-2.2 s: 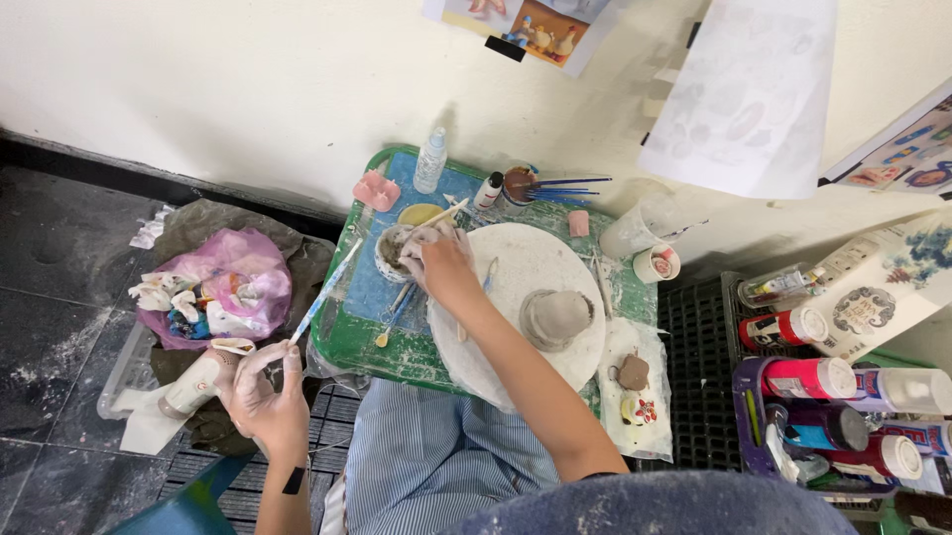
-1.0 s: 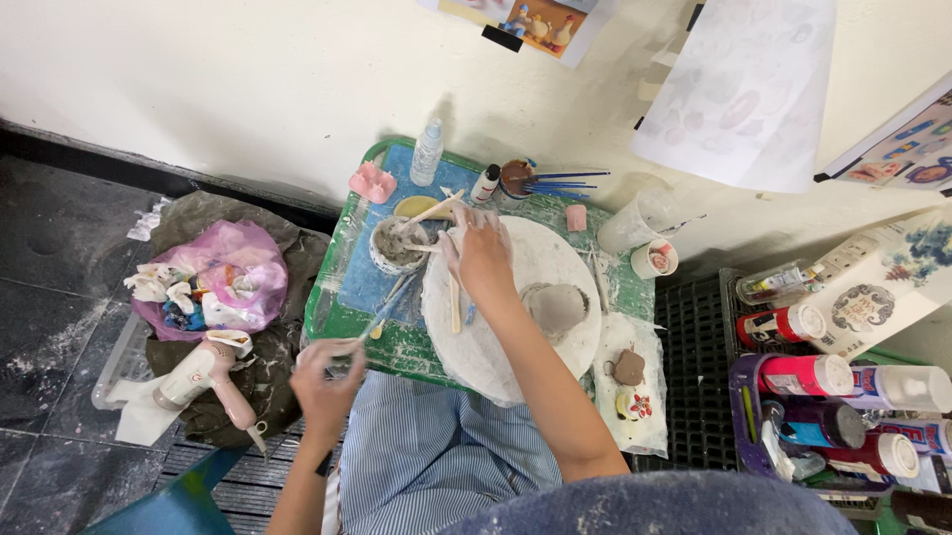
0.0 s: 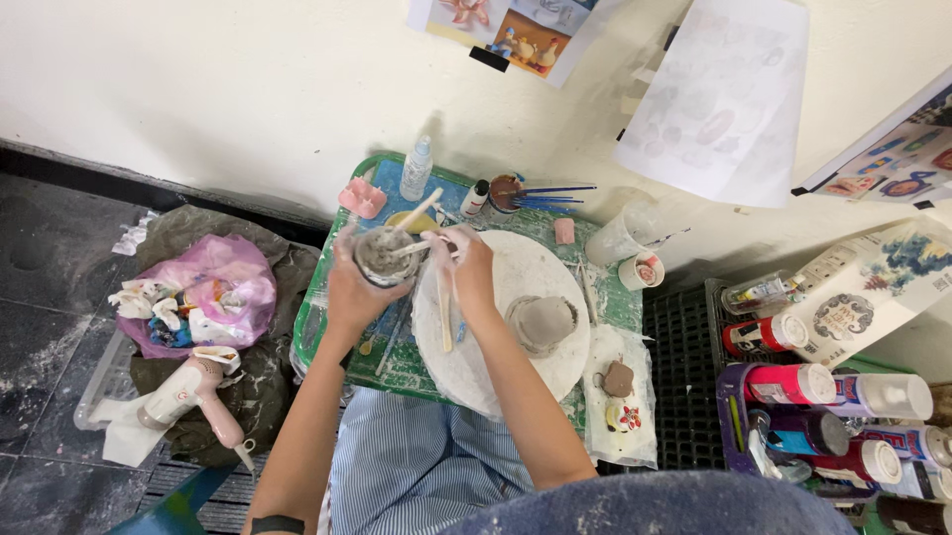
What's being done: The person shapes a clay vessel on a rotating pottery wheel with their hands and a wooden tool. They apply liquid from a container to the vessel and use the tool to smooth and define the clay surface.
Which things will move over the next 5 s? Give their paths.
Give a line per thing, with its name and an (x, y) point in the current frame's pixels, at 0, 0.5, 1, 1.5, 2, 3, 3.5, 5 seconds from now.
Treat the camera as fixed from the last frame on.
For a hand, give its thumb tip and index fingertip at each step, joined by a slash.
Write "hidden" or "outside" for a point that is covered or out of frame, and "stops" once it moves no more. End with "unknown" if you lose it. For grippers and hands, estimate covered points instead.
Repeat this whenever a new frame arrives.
small cup of grey clay slip: (387, 257) (437, 312) (465, 335) (462, 338) (459, 335) (455, 359) (462, 348) (452, 334)
wooden modeling tool with clay-coated tip: (424, 245) (508, 290) (547, 334) (535, 363) (566, 367) (604, 364) (545, 366) (556, 284)
flat wooden spatula tool: (416, 213) (483, 272) (516, 300) (521, 302) (518, 301) (516, 333) (524, 311) (512, 304)
left hand: (411, 281)/(353, 224) (464, 341)/(398, 269) (488, 364)/(433, 299) (485, 374)/(447, 299) (480, 371)/(438, 290) (471, 401)/(444, 307) (481, 382)/(442, 294) (469, 373)/(427, 286)
right hand: (430, 237)/(430, 235) (560, 272)/(541, 275) (578, 330)/(567, 324) (558, 377)/(546, 375) (601, 371)/(588, 371) (629, 375)/(631, 361) (552, 386)/(555, 385) (571, 281)/(580, 288)

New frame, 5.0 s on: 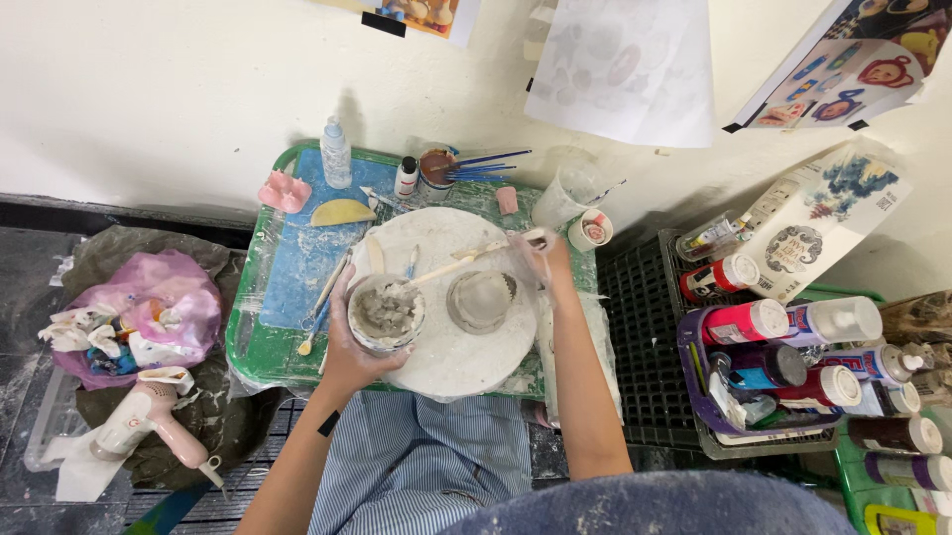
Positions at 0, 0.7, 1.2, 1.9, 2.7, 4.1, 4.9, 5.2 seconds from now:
small cup of grey clay slip: (385, 314) (414, 337) (413, 338) (415, 328) (412, 298) (402, 302) (387, 298) (410, 325)
wooden modeling tool with clay-coated tip: (498, 244) (477, 240) stops
flat wooden spatula tool: (439, 272) (478, 311) (512, 320) (503, 313) (501, 295) (487, 310) (509, 307) (465, 295)
left hand: (410, 350)/(351, 269) (435, 380)/(386, 288) (435, 382)/(390, 296) (433, 368)/(392, 283) (438, 334)/(383, 267) (427, 339)/(375, 263) (410, 334)/(364, 265) (424, 371)/(395, 275)
right hand: (512, 238)/(523, 244) (461, 313)/(451, 309) (493, 314)/(488, 309) (492, 314)/(491, 312) (482, 296)/(476, 299) (492, 310)/(475, 298) (542, 313)/(519, 305) (498, 281)/(478, 286)

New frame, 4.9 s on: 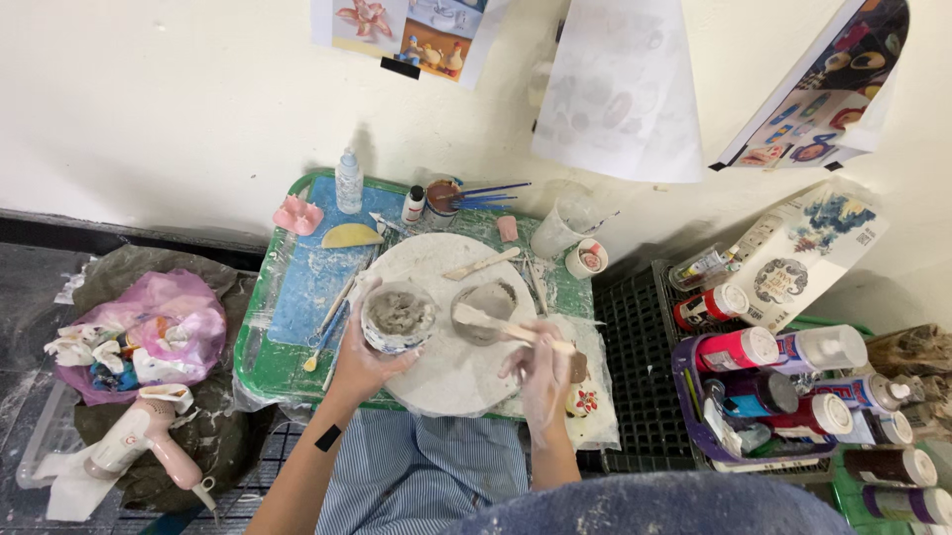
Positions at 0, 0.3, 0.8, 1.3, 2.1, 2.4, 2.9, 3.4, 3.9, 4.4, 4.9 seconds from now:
small cup of grey clay slip: (397, 318) (418, 344) (431, 352) (437, 365) (448, 373) (430, 357) (436, 356) (438, 358) (434, 349) (440, 351) (433, 348)
flat wooden spatula tool: (513, 330) (472, 317) (493, 330) (509, 346) (556, 355) (541, 348) (524, 350) (517, 363) (530, 349) (525, 370) (523, 336)
left hand: (417, 354)/(376, 286) (430, 388)/(406, 296) (438, 401)/(426, 306) (440, 415)/(436, 321) (448, 422)/(442, 329) (435, 405)/(428, 314) (434, 405)/(433, 317) (439, 404)/(436, 316) (444, 392)/(427, 308) (454, 390)/(424, 310) (449, 388)/(416, 308)
right hand: (544, 337)/(522, 328) (503, 304)/(484, 309) (519, 316)/(503, 323) (538, 330)/(523, 340) (579, 342)/(561, 351) (565, 348)/(555, 343) (534, 359)/(527, 356) (524, 379)/(518, 367) (544, 357)/(531, 354) (540, 373)/(529, 371) (543, 348)/(533, 342)

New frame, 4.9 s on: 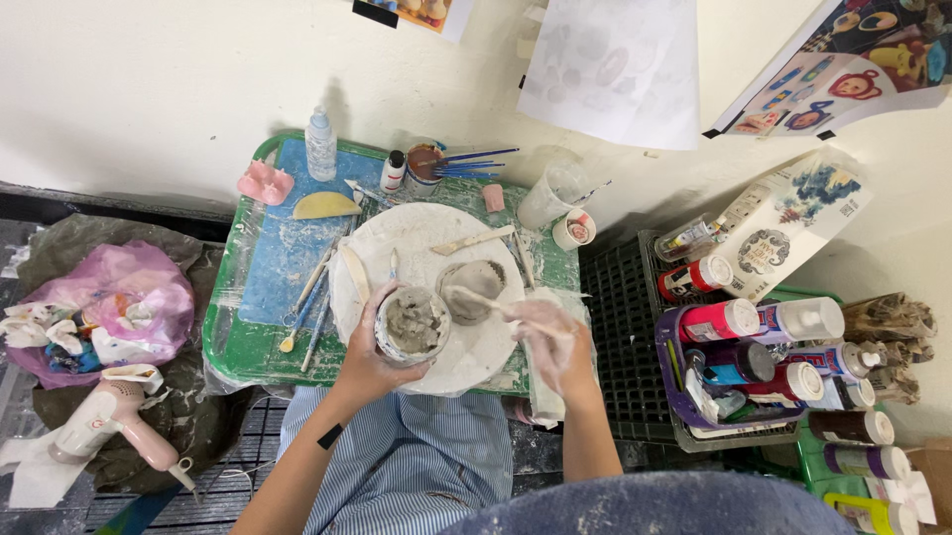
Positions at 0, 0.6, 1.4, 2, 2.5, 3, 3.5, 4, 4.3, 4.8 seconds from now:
flat wooden spatula tool: (506, 311) (491, 325) (483, 358) (470, 353) (496, 343) (476, 360) (485, 330) (496, 335) (500, 348) (505, 356)
right hand: (525, 323)/(515, 317) (507, 330)/(494, 326) (503, 357)/(488, 351) (484, 371)/(478, 367) (516, 358)/(510, 348) (495, 373)/(484, 364) (511, 344)/(501, 330) (517, 344)/(505, 337) (521, 356)/(508, 350) (520, 362)/(511, 349)

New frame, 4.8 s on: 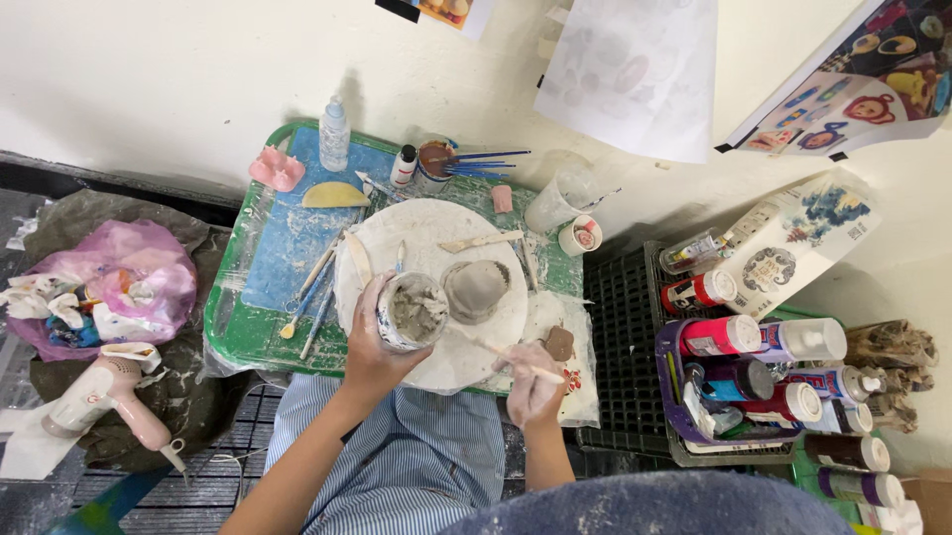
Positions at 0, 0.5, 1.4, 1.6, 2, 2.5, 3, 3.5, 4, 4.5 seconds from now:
small cup of grey clay slip: (412, 311) (420, 308) (423, 321) (423, 321) (420, 317) (428, 324) (409, 310) (405, 314) (403, 315) (407, 322)
flat wooden spatula tool: (509, 355) (501, 359) (498, 310) (492, 317) (465, 333) (490, 309) (487, 316) (468, 342) (470, 338) (455, 353)
left hand: (433, 344)/(384, 276) (429, 333)/(400, 288) (431, 344)/(409, 310) (432, 345)/(407, 306) (437, 350)/(392, 289) (440, 352)/(412, 297) (426, 349)/(381, 277) (424, 354)/(375, 277) (420, 357)/(380, 278) (417, 366)/(392, 282)
right hand: (524, 362)/(515, 348) (513, 353)/(499, 349) (511, 315)/(501, 305) (497, 319)/(490, 315) (478, 334)/(471, 330) (496, 309)/(487, 306) (506, 323)/(493, 319) (475, 339)/(466, 335) (473, 341)/(464, 339) (470, 362)/(452, 356)

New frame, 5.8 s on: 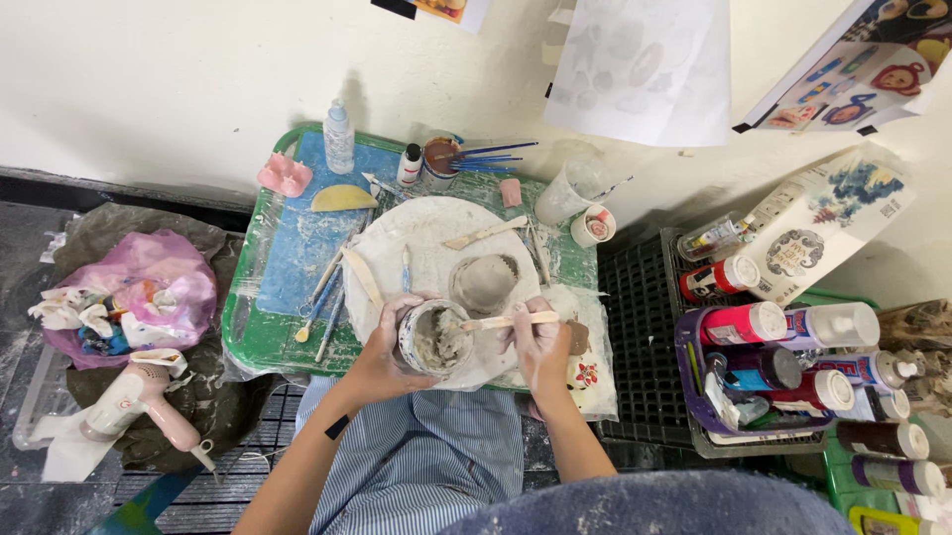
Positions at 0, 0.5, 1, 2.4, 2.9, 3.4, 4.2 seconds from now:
small cup of grey clay slip: (434, 337) (434, 337) (422, 325) (431, 337) (434, 337) (427, 325) (422, 314)
flat wooden spatula tool: (506, 321) (501, 347) (466, 359) (497, 329) (493, 331) (489, 359) (465, 332)
left hand: (441, 383)/(422, 300) (439, 386)/(424, 294) (429, 369)/(408, 279) (431, 382)/(425, 297) (438, 379)/(424, 303) (440, 360)/(408, 290) (438, 353)/(402, 277)
right hand: (519, 307)/(511, 323) (517, 358)/(511, 359) (489, 383)/(484, 369) (511, 325)/(509, 332) (504, 326)/(501, 327) (503, 337)/(491, 355) (481, 310)/(462, 339)

